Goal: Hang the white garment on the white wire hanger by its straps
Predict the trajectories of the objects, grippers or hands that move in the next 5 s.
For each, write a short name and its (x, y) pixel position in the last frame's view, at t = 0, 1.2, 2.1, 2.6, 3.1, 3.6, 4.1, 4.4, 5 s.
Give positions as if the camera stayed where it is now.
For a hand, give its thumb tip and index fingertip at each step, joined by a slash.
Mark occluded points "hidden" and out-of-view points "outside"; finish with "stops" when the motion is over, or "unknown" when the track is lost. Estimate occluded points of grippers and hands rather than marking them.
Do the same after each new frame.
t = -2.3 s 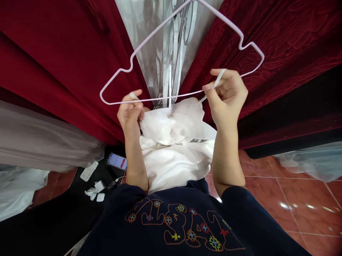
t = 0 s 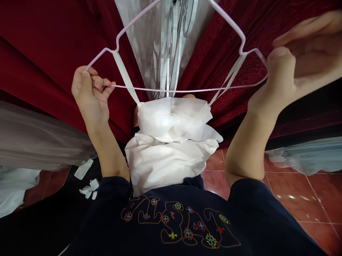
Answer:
pale pinkish-white wire hanger: (179, 48) (178, 46) (178, 46) (166, 46) (167, 44) (172, 45) (172, 47) (178, 47) (177, 48)
left hand: (81, 70)/(90, 75) (142, 95)/(142, 95) (82, 96)/(88, 86) (119, 78)/(131, 93) (116, 72)/(130, 93) (117, 73)/(127, 90) (117, 72)/(127, 90) (119, 74)/(129, 90) (120, 75)/(129, 92)
right hand: (269, 52)/(275, 39) (179, 98)/(171, 94) (182, 95)/(174, 93) (221, 78)/(216, 72) (203, 67)/(209, 68) (258, 48)/(244, 44) (230, 80)/(232, 63) (261, 75)/(262, 59) (215, 96)/(231, 62)

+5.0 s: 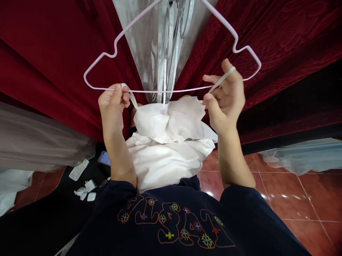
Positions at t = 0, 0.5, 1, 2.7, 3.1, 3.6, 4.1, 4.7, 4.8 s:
pale pinkish-white wire hanger: (174, 50) (179, 49) (192, 47) (186, 44) (176, 49) (176, 49) (178, 49) (183, 50) (185, 51)
left hand: (116, 75)/(126, 92) (103, 98)/(102, 90) (107, 91)/(92, 72) (91, 69)/(101, 68) (72, 70)/(96, 80) (74, 67)/(96, 81) (80, 69)/(97, 83) (87, 73)/(101, 84) (87, 72)/(101, 85)
right hand: (211, 97)/(226, 65) (211, 92)/(235, 65) (215, 95)/(247, 62) (216, 91)/(233, 63) (262, 82)/(276, 69) (257, 74)/(265, 63) (233, 60)/(239, 54) (226, 89)/(225, 73) (192, 103)/(188, 90)

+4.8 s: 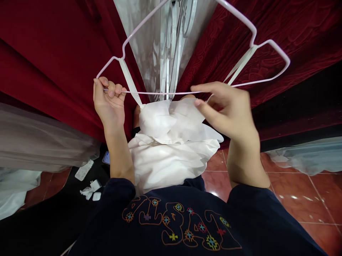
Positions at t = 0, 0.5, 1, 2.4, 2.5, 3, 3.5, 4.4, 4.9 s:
pale pinkish-white wire hanger: (188, 50) (191, 49) (187, 51) (168, 49) (168, 48) (174, 49) (175, 49) (192, 49) (190, 53)
left hand: (90, 74)/(105, 87) (142, 94)/(141, 98) (76, 62)/(106, 52) (114, 82)/(133, 92) (113, 82)/(133, 92) (111, 81)/(131, 95) (107, 77)/(128, 96) (99, 95)/(96, 87) (99, 100)/(100, 77)
right hand: (196, 103)/(192, 89) (191, 94)/(188, 95) (192, 91)/(190, 93) (205, 69)/(212, 60) (200, 69)/(209, 62) (214, 65)/(218, 72) (334, 70)/(303, 63) (208, 86)/(204, 84) (211, 84)/(209, 82)

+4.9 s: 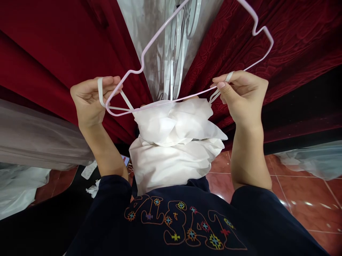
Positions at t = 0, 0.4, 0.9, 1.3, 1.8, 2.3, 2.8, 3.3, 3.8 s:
pale pinkish-white wire hanger: (193, 54) (192, 53) (184, 53) (186, 48) (179, 50) (182, 49) (190, 50) (193, 48) (199, 48)
left hand: (106, 101)/(106, 79) (80, 100)/(92, 78) (126, 66)/(123, 66) (101, 80)/(114, 86) (94, 78)/(107, 85) (99, 78)/(109, 85) (105, 79)/(114, 89) (156, 102)/(154, 103) (76, 87)/(90, 75)
right hand: (215, 83)/(213, 81) (211, 85)/(210, 83) (204, 89)/(201, 87) (211, 84)/(203, 79) (278, 69)/(280, 65) (238, 58)/(241, 56) (234, 86)/(227, 74) (184, 102)/(179, 93) (189, 101)/(184, 92)

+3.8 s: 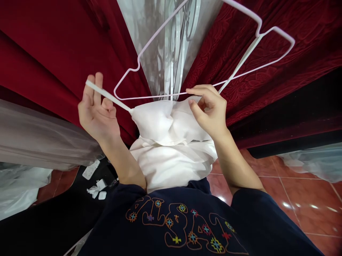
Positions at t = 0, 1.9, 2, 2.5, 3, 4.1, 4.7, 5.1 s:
pale pinkish-white wire hanger: (199, 50) (177, 54) (177, 53) (178, 52) (187, 53) (188, 52) (179, 52) (188, 51)
left hand: (78, 88)/(91, 77) (109, 79)/(123, 99) (110, 78)/(124, 99) (115, 81)/(127, 101) (100, 106)/(97, 101) (125, 72)/(124, 75) (80, 89)/(105, 96) (89, 82)/(110, 94)

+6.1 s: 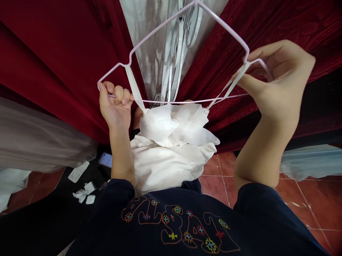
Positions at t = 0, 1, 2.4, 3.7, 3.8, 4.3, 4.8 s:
pale pinkish-white wire hanger: (188, 58) (190, 60) (181, 62) (182, 60) (183, 60) (197, 58) (196, 59)
left hand: (93, 80)/(110, 94) (147, 105)/(151, 105) (136, 90)/(144, 99) (133, 86)/(141, 96) (137, 88)/(143, 97) (129, 95)/(134, 94) (114, 82)/(106, 70)
right hand: (225, 78)/(245, 61) (183, 108)/(180, 105) (219, 86)/(218, 87) (256, 98)/(271, 77) (266, 105)/(282, 87) (215, 100)/(235, 73) (212, 97)/(234, 68)

